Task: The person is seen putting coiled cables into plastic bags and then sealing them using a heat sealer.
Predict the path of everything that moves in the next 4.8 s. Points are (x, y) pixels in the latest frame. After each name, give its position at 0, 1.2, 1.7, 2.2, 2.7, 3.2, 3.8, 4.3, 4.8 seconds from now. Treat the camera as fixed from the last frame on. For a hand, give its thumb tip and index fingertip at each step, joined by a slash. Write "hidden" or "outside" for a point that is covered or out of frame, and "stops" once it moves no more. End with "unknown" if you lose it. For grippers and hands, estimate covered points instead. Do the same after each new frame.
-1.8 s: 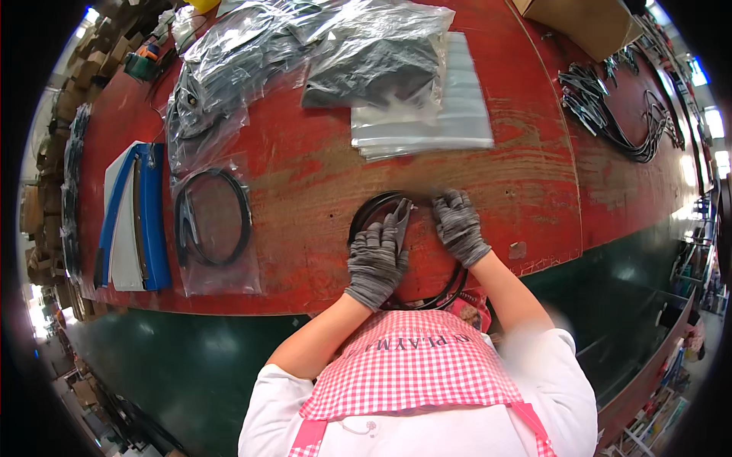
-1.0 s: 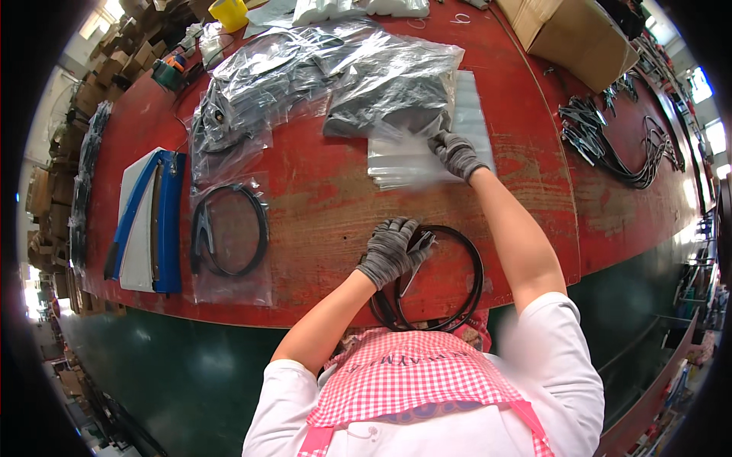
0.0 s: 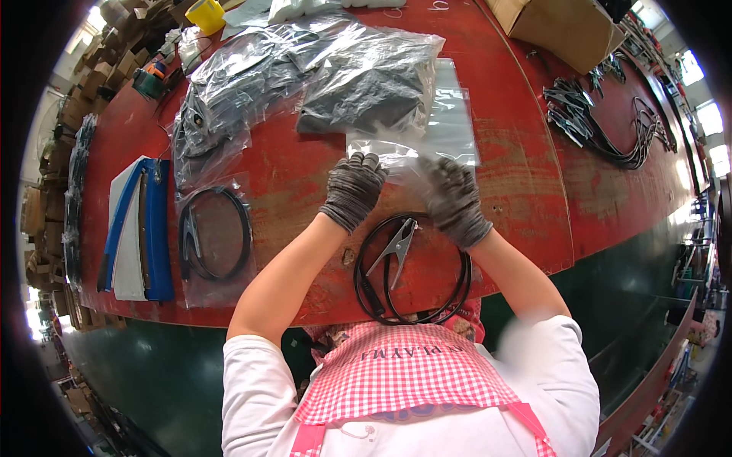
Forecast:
black cable with metal clamp: (412, 268) (412, 268) (228, 212) (210, 205) stops
clear plastic bag: (406, 154) (395, 260) (206, 213) (213, 229) stops
black cable with metal clamp: hidden hidden hidden hidden (615, 153) (588, 173) (453, 147) (371, 226) (363, 187)
left hand: (376, 176)/(377, 169) (338, 341)/(349, 329) (111, 239)/(111, 229) (231, 277)/(232, 273) (394, 288)/(403, 271) (392, 239)/(396, 228) (187, 203)/(190, 224) (341, 221)/(349, 235) (327, 209)/(332, 210)
right hand: (424, 186)/(418, 172) (469, 317)/(455, 309) (242, 160)/(216, 146) (399, 212)/(392, 206) (557, 147)/(573, 140) (490, 198)/(494, 195) (495, 173)/(498, 171) (415, 207)/(426, 193) (423, 253)/(428, 266)

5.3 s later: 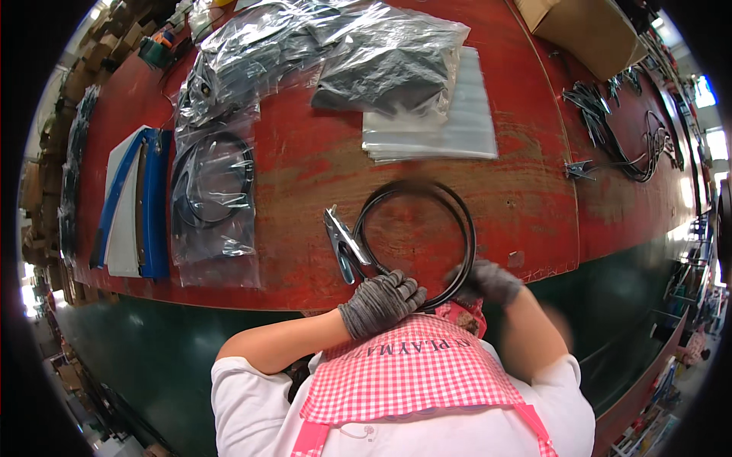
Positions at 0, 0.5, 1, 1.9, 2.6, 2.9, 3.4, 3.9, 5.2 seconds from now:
black cable with metal clamp: (409, 243) (401, 249) (406, 249) (418, 256) (412, 257) (412, 257) (412, 257) (403, 251) (221, 161)
clear plastic bag: (431, 114) (431, 114) (431, 114) (429, 111) (426, 133) (427, 133) (433, 202) (409, 236) (226, 192)
left hand: (409, 306)/(420, 290) (351, 288)/(331, 259) (416, 249)/(414, 217) (408, 217)/(392, 193) (387, 144)/(389, 127) (374, 157)/(378, 147) (364, 241)/(367, 225) (353, 302)/(349, 285) (274, 233)/(258, 215)
right hand: (456, 261)/(448, 271) (441, 214)/(440, 198) (440, 217)/(437, 199) (421, 132)/(428, 131) (426, 142)/(430, 135) (459, 159)/(453, 145) (476, 261)/(462, 242) (451, 305)/(436, 289) (494, 156)/(497, 148)

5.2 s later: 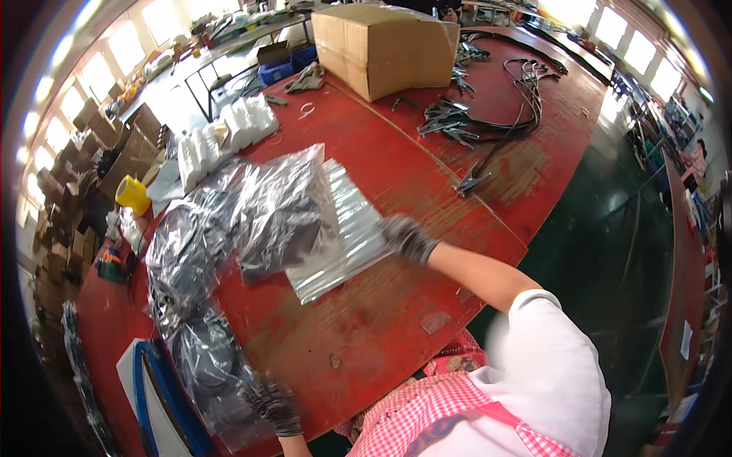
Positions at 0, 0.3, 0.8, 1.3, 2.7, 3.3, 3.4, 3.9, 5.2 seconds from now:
black cable with metal clamp: (509, 135) (495, 135) (471, 204) (339, 243) (366, 347) (359, 358) (363, 354) (366, 353) (370, 352)
clear plastic bag: (340, 238) (340, 238) (340, 238) (340, 238) (340, 238) (340, 238) (340, 238) (340, 238) (325, 258)
left hand: (270, 389)/(252, 382) (255, 369)/(238, 361) (383, 309)/(387, 301) (179, 383)/(186, 388) (399, 385)/(397, 371) (335, 392)/(302, 383) (349, 372)/(315, 360) (365, 346)/(340, 329) (305, 285)/(295, 282)
right hand: (385, 235)/(383, 227) (459, 189)/(461, 176) (368, 387)/(370, 368) (411, 235)/(414, 231) (408, 334)/(409, 345) (373, 310)/(362, 303) (374, 309)/(363, 302) (372, 312)/(361, 302) (335, 262)/(334, 258)

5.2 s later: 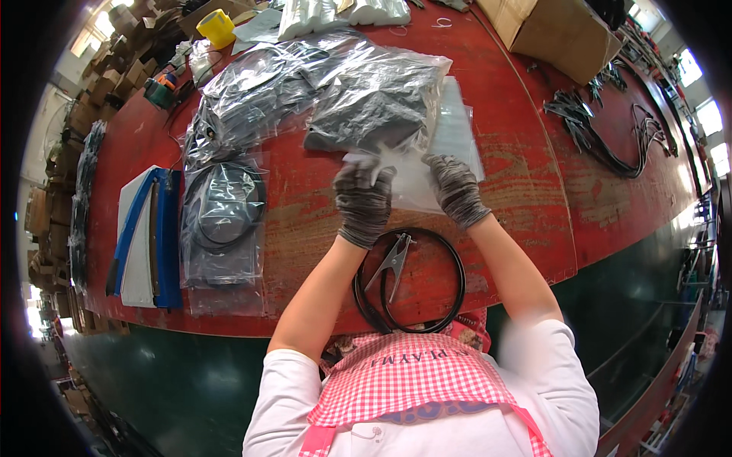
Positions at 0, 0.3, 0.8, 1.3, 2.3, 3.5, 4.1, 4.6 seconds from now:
black cable with metal clamp: (409, 281) (409, 281) (409, 281) (409, 281) (409, 281) (209, 193) (227, 185) (227, 185)
clear plastic bag: (412, 166) (406, 173) (407, 170) (414, 167) (415, 257) (220, 228) (229, 216) (223, 214)
left hand: (387, 178)/(381, 170) (407, 187)/(405, 179) (384, 194)/(385, 184) (384, 196)/(388, 188) (363, 319)/(367, 296) (165, 257)/(164, 252) (238, 279)/(223, 268) (257, 244)/(254, 235)
right hand: (429, 174)/(430, 170) (427, 178)/(427, 173) (428, 185)/(425, 181) (457, 192)/(450, 180) (464, 319)/(449, 302) (276, 279)/(263, 274) (546, 165)/(551, 160) (563, 144)/(575, 136)

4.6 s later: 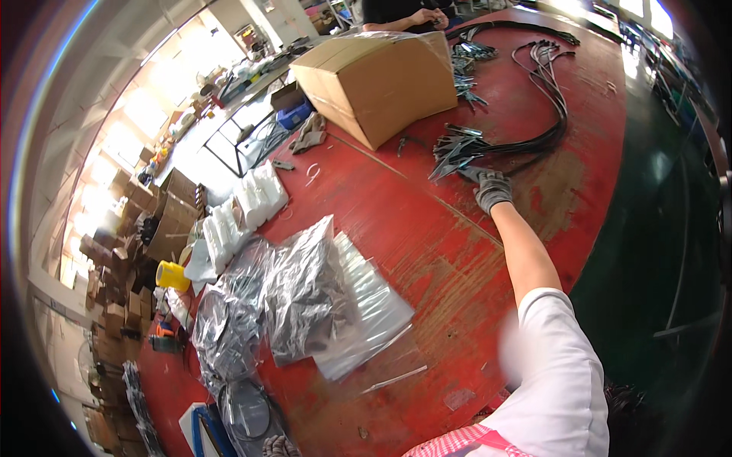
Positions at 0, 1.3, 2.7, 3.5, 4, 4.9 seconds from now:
black cable with metal clamp: (540, 157) (312, 375) (328, 417) (398, 421) (400, 423) (407, 424)
left hand: (287, 442)/(282, 437) (225, 427)/(235, 434) (327, 443)/(323, 438) outside/(434, 445) (403, 440)/(375, 428) (381, 396)/(365, 388)
right hand: (478, 188)/(483, 166) (475, 300)/(479, 294) (407, 432)/(426, 435) (401, 386)/(390, 375) (410, 386)/(396, 375) (378, 367)/(379, 359)

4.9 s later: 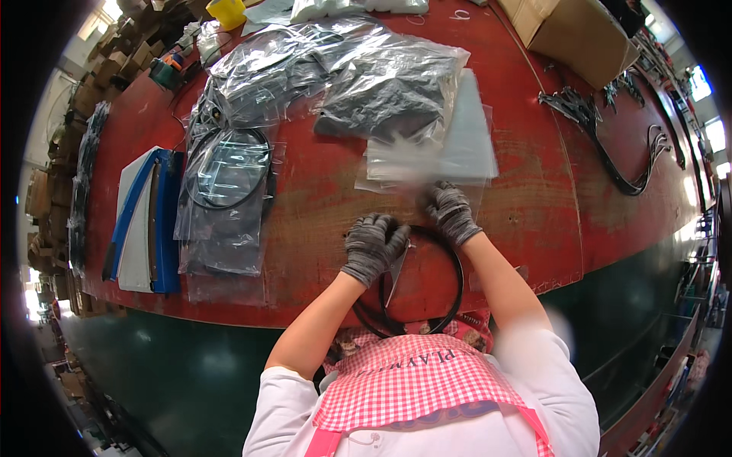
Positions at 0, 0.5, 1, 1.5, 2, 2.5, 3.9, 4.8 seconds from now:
black cable with metal clamp: (407, 281) (406, 281) (406, 281) (406, 281) (406, 281) (414, 280) (208, 171) (229, 166)
clear plastic bag: (423, 154) (422, 161) (423, 161) (423, 162) (413, 171) (417, 263) (203, 200) (228, 192)
left hand: (408, 233)/(391, 215) (388, 191)/(390, 195) (381, 195)/(377, 197) (395, 187)/(394, 177) (358, 197)/(356, 191) (370, 335)/(373, 314) (268, 205)/(247, 180) (358, 273)/(359, 257)
right hand: (422, 202)/(426, 195) (417, 205)/(419, 197) (427, 196)/(432, 193) (431, 203)/(428, 193) (462, 204)/(451, 180) (464, 329)/(446, 314) (311, 240)/(301, 223) (568, 124)/(575, 117)

